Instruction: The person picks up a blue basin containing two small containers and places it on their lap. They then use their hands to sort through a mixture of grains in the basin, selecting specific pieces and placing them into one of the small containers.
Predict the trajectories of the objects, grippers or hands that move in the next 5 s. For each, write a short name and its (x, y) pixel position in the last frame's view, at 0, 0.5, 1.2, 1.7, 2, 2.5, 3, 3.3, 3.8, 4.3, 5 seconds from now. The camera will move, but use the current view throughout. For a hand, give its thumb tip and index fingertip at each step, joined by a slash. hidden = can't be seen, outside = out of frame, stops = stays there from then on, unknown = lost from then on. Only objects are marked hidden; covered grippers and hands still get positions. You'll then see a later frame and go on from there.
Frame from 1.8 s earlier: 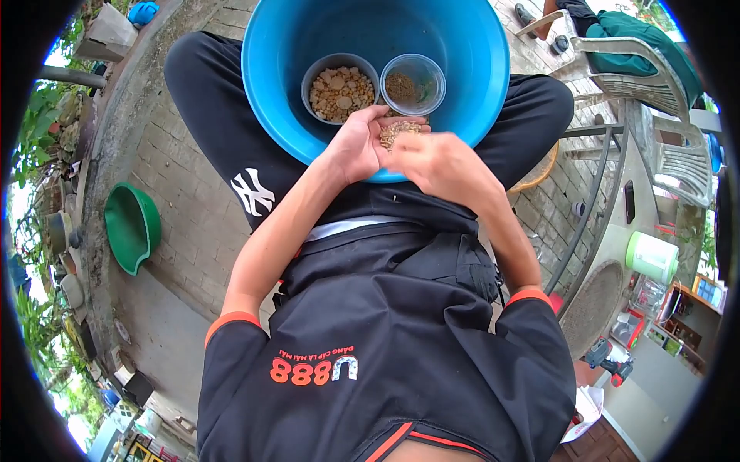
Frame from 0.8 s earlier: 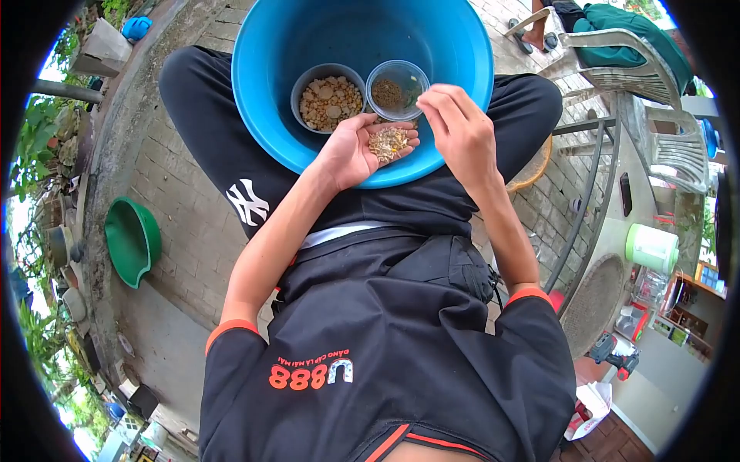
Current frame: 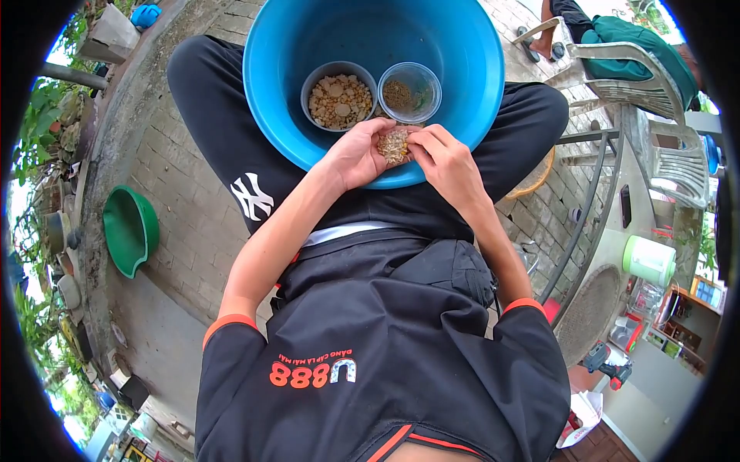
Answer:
right hand: (414, 150)/(412, 139) (414, 149)/(414, 139) (396, 101)/(390, 87) (412, 155)/(411, 145) (410, 155)/(412, 148) (412, 153)/(412, 144) (423, 147)/(423, 139) (421, 151)/(415, 141) (422, 156)/(412, 142) (427, 154)/(419, 140) (423, 142)/(419, 131)

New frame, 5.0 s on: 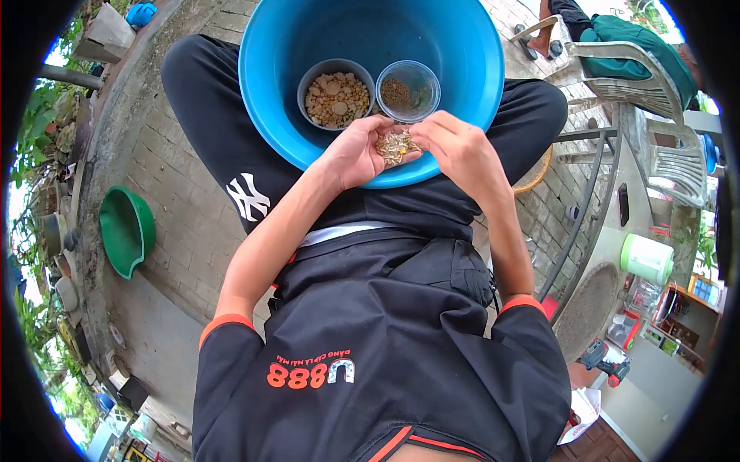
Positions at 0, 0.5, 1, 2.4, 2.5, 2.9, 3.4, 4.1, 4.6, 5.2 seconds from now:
right hand: (422, 141)/(418, 130) (417, 151)/(412, 139) (419, 141)/(418, 135) (416, 142)/(411, 136) (415, 142)/(412, 136) (421, 130)/(416, 125) (426, 122)/(426, 114) (416, 128)/(417, 123) (399, 173)/(396, 158) (402, 152)/(398, 144)

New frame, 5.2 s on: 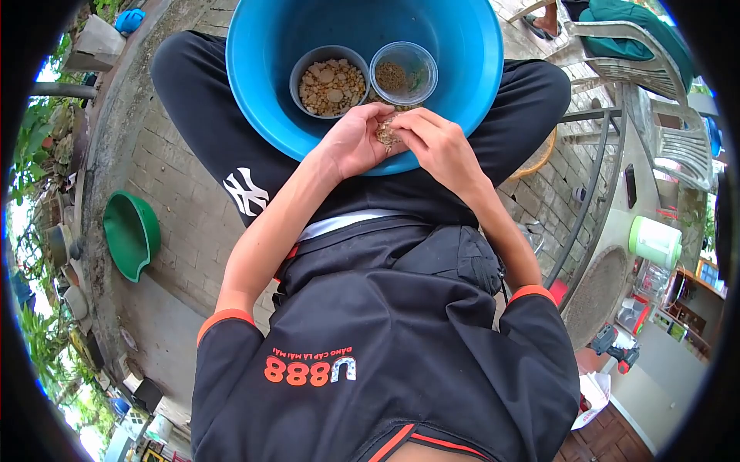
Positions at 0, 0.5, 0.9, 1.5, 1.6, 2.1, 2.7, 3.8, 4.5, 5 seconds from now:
right hand: (400, 136)/(396, 128) (410, 125)/(402, 120) (421, 116)/(413, 115) (440, 55)/(427, 53) (447, 60)/(434, 57) (426, 129)/(426, 118) (418, 129)/(414, 118) (435, 112)/(426, 111) (424, 112)/(417, 112) (417, 119)/(416, 117)

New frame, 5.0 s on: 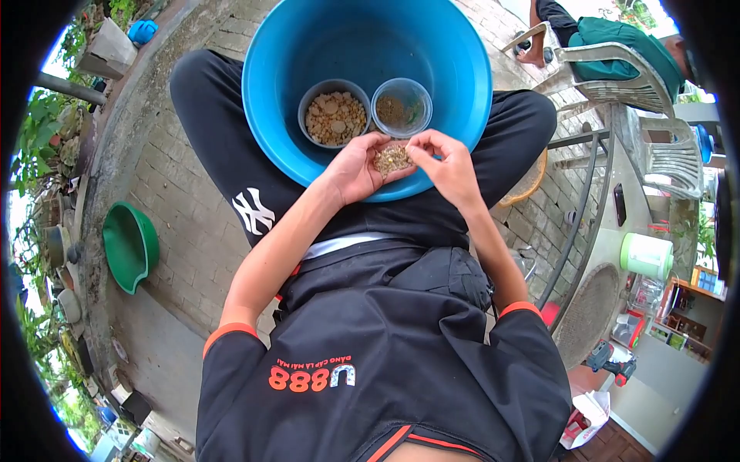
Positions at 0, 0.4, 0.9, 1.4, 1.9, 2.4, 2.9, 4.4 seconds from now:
right hand: (412, 150)/(411, 148) (417, 145)/(418, 144) (428, 97)/(432, 95) (424, 123)/(426, 119) (408, 161)/(407, 150) (409, 155)/(404, 150) (415, 157)/(411, 148) (421, 144)/(412, 145)

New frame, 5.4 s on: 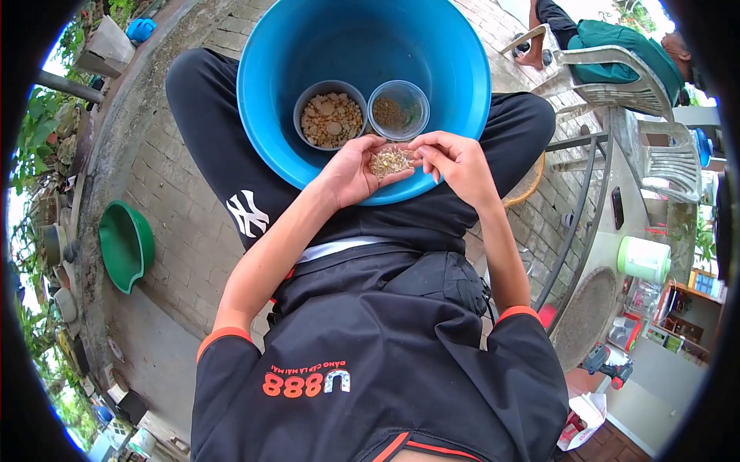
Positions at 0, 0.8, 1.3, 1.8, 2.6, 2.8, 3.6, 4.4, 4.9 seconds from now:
left hand: (382, 138)/(405, 143) (380, 139)/(399, 142) (385, 141)/(406, 144) (385, 140)/(412, 146) (385, 139)/(410, 147) (386, 140)/(411, 147) (385, 141)/(403, 143) (387, 143)/(411, 148) (395, 147)/(412, 149)
right hand: (422, 149)/(411, 147) (403, 165)/(397, 153) (415, 153)/(408, 148) (426, 112)/(417, 108) (457, 105)/(452, 103) (430, 141)/(428, 132) (409, 156)/(406, 153) (437, 110)/(434, 107) (420, 143)/(422, 141)

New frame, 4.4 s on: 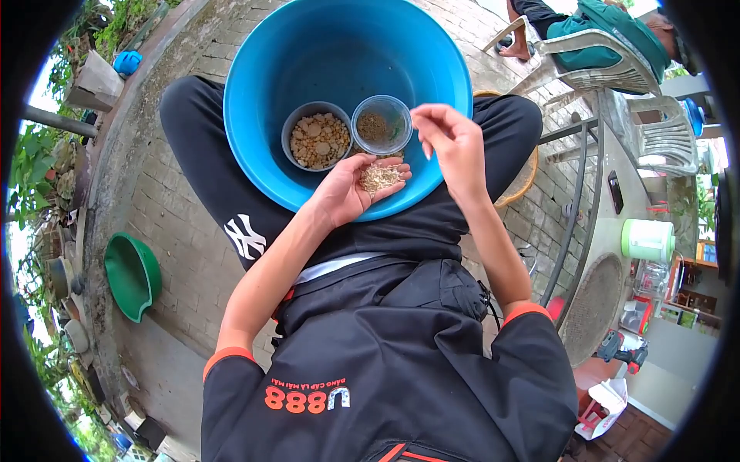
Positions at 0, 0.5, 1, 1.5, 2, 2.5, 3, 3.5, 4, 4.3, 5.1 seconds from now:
handful of mixed grains: (379, 177) (381, 180) (371, 181) (363, 180) (371, 179) (377, 179) stops
left hand: (373, 157)/(398, 160) (380, 162)/(398, 161) (364, 152)/(386, 155) (366, 153)/(380, 156) (365, 154)/(383, 158) (367, 154)/(390, 156) (367, 154)/(395, 156) (366, 153)/(389, 157) (367, 153)/(391, 157) (366, 154)/(392, 157) (369, 154)/(398, 160)
right hand: (416, 120)/(412, 117) (403, 155)/(405, 153) (384, 175)/(379, 165) (369, 184)/(369, 175) (385, 165)/(376, 163) (397, 133)/(388, 126) (418, 140)/(420, 129) (404, 176)/(397, 168) (402, 168)/(404, 166) (409, 161)/(405, 162) (402, 112)/(402, 112)

